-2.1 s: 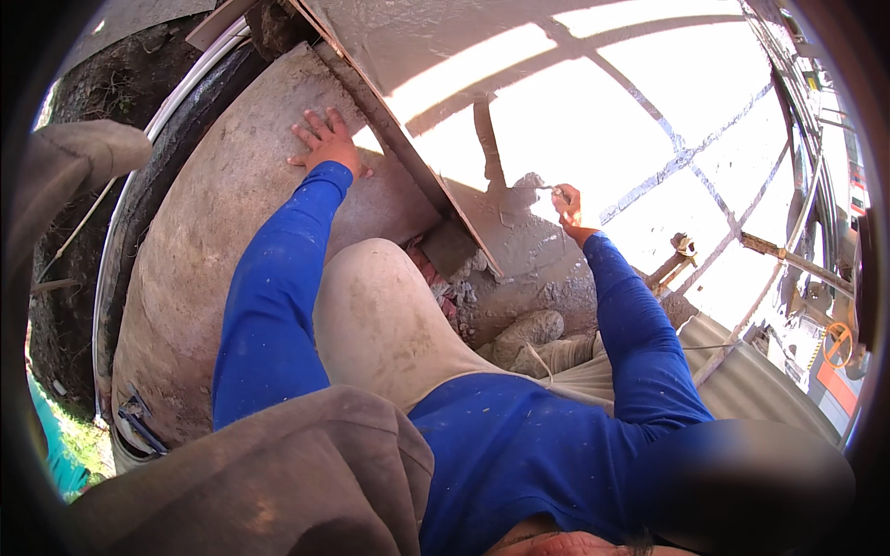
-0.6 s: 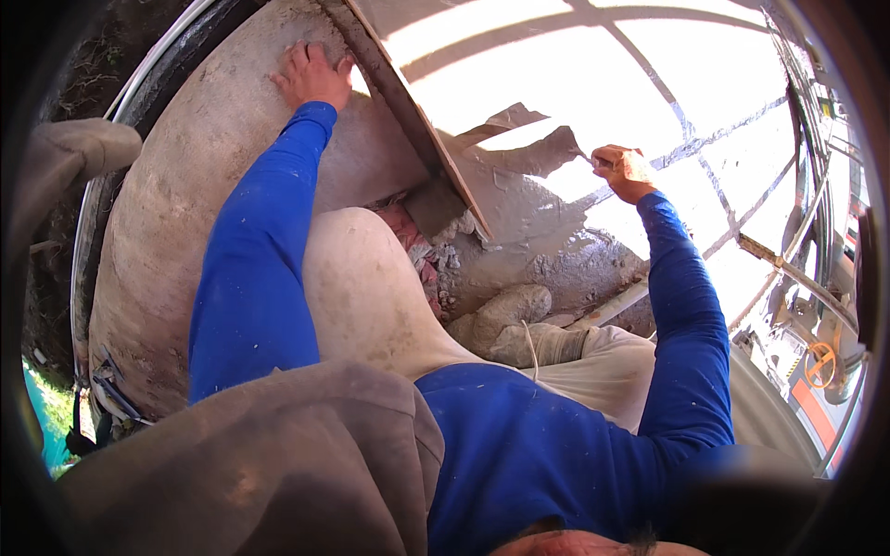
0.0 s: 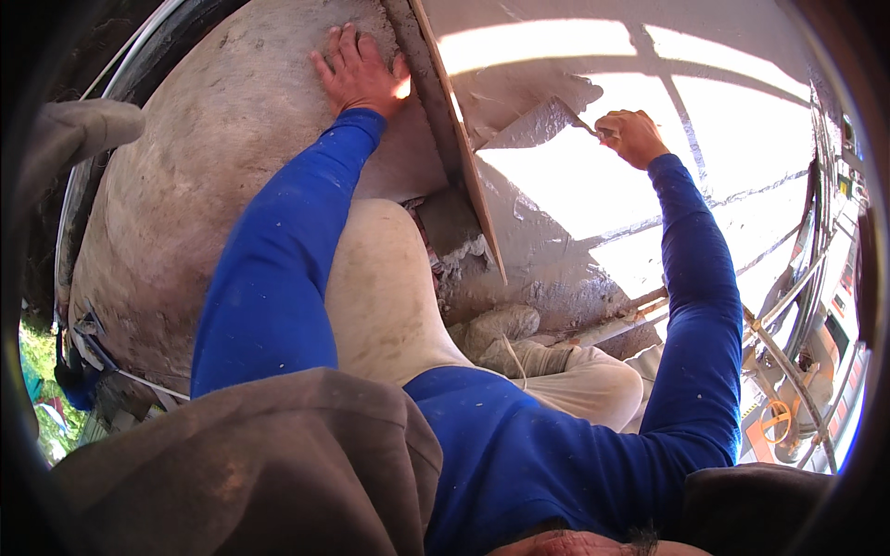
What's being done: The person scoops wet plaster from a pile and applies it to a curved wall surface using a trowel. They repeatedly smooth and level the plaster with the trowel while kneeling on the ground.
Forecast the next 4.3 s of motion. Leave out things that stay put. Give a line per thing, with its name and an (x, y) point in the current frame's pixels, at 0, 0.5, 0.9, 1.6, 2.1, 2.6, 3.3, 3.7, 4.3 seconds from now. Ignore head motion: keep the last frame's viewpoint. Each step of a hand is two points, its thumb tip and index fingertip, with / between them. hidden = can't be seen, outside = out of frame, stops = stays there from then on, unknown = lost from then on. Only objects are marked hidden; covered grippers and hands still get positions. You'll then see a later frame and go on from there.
pointed metal trowel with wooden handle: (545, 122) (532, 53) (549, 34) (502, 83) (592, 110) (643, 133) (549, 69) (626, 107) (682, 175)
right hand: (603, 141)/(601, 132) (595, 65)/(590, 55) (596, 66)/(601, 62) (520, 116)/(521, 119) (616, 157)/(615, 155) (652, 172)/(649, 172) (537, 88)/(539, 88) (640, 144)/(638, 145) (639, 202)/(640, 201)

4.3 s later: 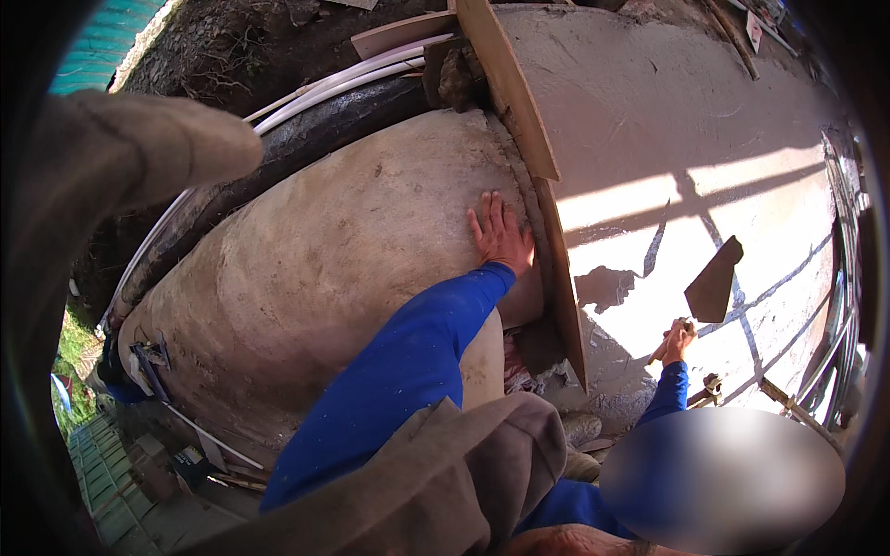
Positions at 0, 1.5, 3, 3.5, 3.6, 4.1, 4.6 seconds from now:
pointed metal trowel with wooden handle: (709, 291) (682, 375) (654, 316) (637, 306) (661, 285) (720, 380) (734, 390)
left hand: (527, 231)/(505, 203) (404, 296)/(392, 249) (388, 286)/(395, 259) (386, 286)/(392, 267) (375, 271)/(373, 251) (393, 340)/(400, 316) (421, 378)/(442, 362)
right hand: (677, 320)/(678, 318) (643, 400)/(640, 402) (602, 352)/(614, 347) (580, 351)/(585, 347) (594, 330)/(591, 329) (673, 398)/(668, 391) (667, 423)/(668, 403)

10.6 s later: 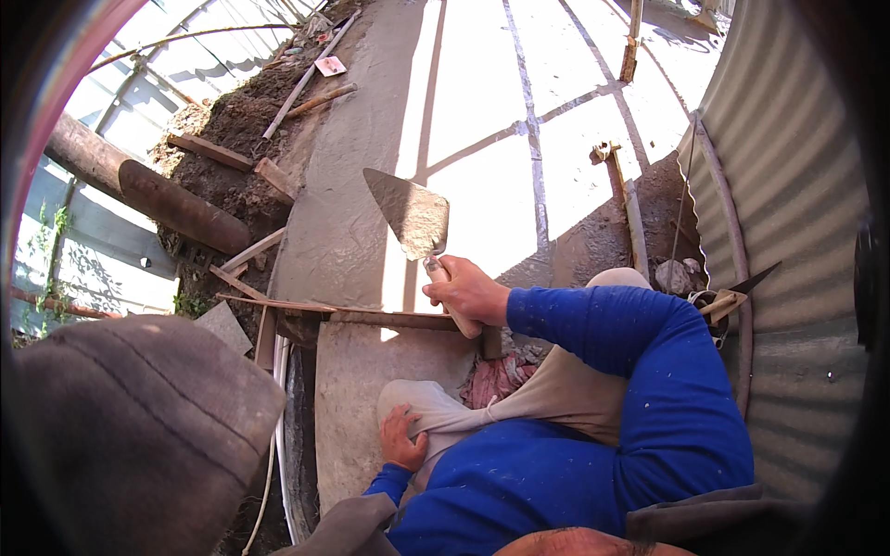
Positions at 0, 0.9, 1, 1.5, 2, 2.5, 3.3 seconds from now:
pointed metal trowel with wooden handle: (417, 225) (432, 205) (438, 202) (434, 211) (432, 219) (432, 225) (428, 230)
left hand: (426, 436)/(418, 418) (479, 429)/(482, 401) (484, 429)/(490, 397) (493, 529)/(575, 447) (505, 498)/(580, 452) (500, 539)/(595, 467) (503, 515)/(580, 460)
right hand: (425, 290)/(432, 284) (439, 259)/(445, 258) (443, 257)/(450, 257) (439, 263)/(447, 262) (437, 269)/(444, 266) (434, 272)/(443, 271) (435, 279)/(441, 276)

